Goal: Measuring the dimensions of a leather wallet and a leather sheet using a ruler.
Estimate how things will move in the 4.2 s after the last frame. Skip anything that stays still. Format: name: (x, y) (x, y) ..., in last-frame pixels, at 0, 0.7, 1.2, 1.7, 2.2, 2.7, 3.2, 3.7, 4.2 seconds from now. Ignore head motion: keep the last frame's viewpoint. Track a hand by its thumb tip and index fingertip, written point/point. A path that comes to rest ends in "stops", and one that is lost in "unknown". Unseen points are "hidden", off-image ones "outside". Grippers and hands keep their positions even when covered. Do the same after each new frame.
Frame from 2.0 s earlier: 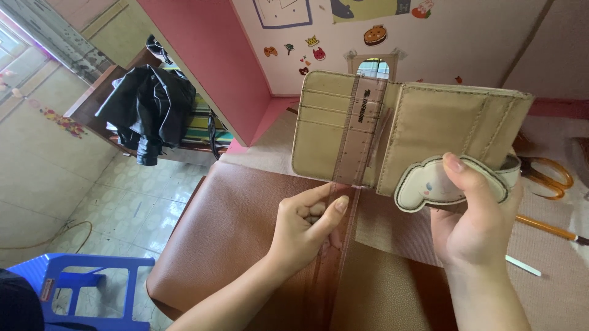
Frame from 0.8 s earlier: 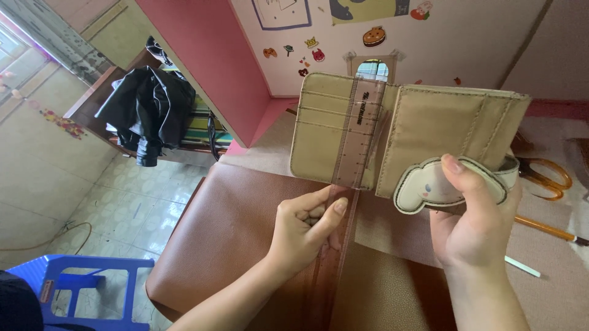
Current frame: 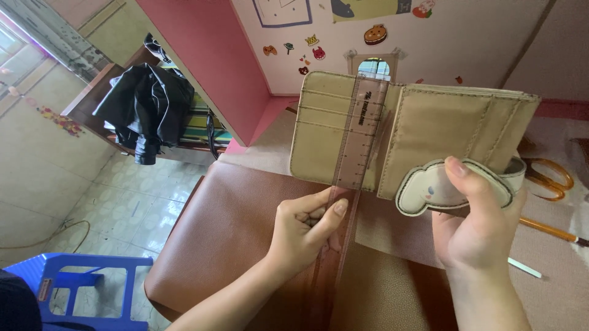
right hand: (454, 164)/(481, 134) (450, 168)/(474, 133) (451, 169)/(478, 138) (448, 167)/(479, 139) (449, 168)/(476, 138) (450, 167)/(485, 141) (449, 162)/(469, 134) (450, 160)/(471, 132) (451, 161)/(473, 135)

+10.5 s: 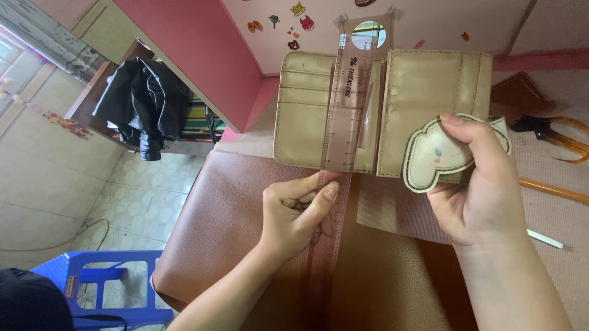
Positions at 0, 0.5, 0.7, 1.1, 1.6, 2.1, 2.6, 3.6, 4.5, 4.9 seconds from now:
beige leather wallet: (388, 115) (389, 116) (387, 125) (386, 130) (409, 78) (397, 82) (393, 82) (366, 104) (357, 107) (350, 110)
clear pink plastic ruler: (334, 185) (333, 185) (314, 176) (287, 171) (300, 174) (328, 183) (317, 179) (313, 179) (315, 182) (309, 181)
left hand: (333, 189)/(340, 177) (332, 179)/(347, 174) (308, 169)/(330, 165) (273, 153)/(299, 147) (290, 158)/(308, 148) (327, 188)/(327, 190) (325, 193)/(322, 198) (319, 190)/(316, 195) (321, 193)/(321, 202) (314, 188)/(314, 195)
right hand: (450, 120)/(458, 126) (437, 123)/(447, 124) (427, 124)/(439, 132) (432, 130)/(442, 134) (462, 114)/(443, 117) (417, 150)/(413, 150) (439, 130)/(408, 135) (402, 153)/(381, 164) (390, 156)/(372, 169) (367, 164)/(372, 128)

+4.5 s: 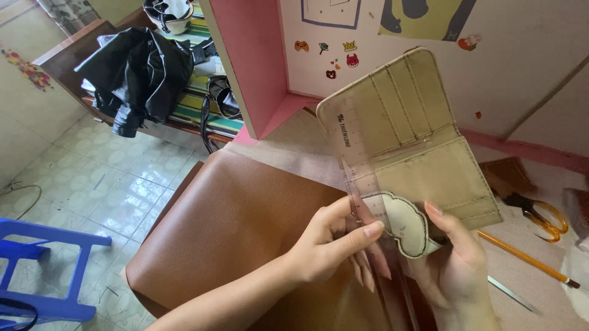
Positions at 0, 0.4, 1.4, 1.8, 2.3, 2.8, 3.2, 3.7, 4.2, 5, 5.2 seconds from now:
beige leather wallet: (410, 154) (405, 154) (396, 158) (394, 160) (393, 159) (404, 157) (432, 150) (429, 155) (390, 167) (388, 180) (391, 180)
clear pink plastic ruler: (369, 213) (365, 211) (363, 206) (363, 207) (362, 206) (362, 206) (345, 208) (330, 206) (344, 211) (351, 219) (351, 219)
left hand: (378, 227)/(368, 234) (373, 220)/(364, 225) (369, 214)/(359, 222) (370, 216)/(362, 224) (366, 207)/(356, 217) (360, 202)/(365, 220) (350, 205)/(339, 236) (333, 205)/(329, 250) (345, 206)/(350, 252) (357, 210)/(345, 268) (358, 212)/(339, 276)
right hand: (431, 205)/(413, 213) (415, 208)/(419, 175) (403, 213)/(408, 174) (403, 214)/(408, 176) (397, 217)/(400, 183) (403, 216)/(398, 185) (462, 217)/(452, 228) (452, 217)/(453, 248) (403, 217)/(404, 190) (416, 241)/(403, 194) (421, 241)/(407, 192)

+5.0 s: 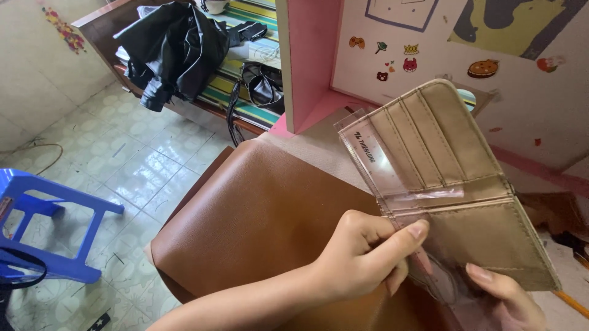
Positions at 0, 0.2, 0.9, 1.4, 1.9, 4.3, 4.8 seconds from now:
left hand: (425, 227)/(401, 285) (426, 229)/(393, 293) (429, 236)/(388, 296) (429, 241)/(387, 297) (431, 240)/(388, 297) (432, 245)/(405, 299) (429, 246)/(421, 296)
right hand: (474, 268)/(458, 215) (479, 269)/(462, 212) (483, 279)/(475, 226) (490, 269)/(480, 216) (505, 282)/(496, 248) unknown

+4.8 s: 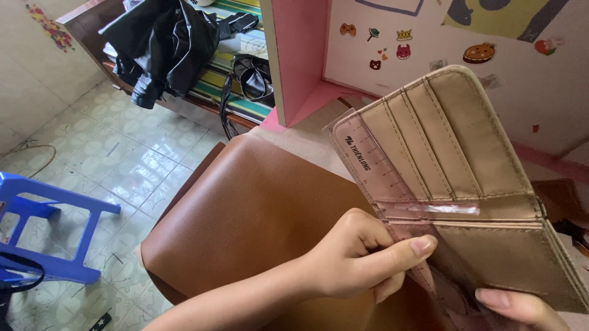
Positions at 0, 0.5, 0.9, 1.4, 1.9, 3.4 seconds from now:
beige leather wallet: hidden (457, 209) (450, 199) (450, 199) (452, 202) (397, 151)
clear pink plastic ruler: (417, 244) (415, 246) (420, 245) (421, 245) (422, 248) (394, 267)
left hand: (429, 246)/(420, 299) (427, 247)/(387, 307) (430, 240)/(382, 305) (429, 240)/(382, 305) (431, 244)/(382, 306) (388, 210)/(357, 252)

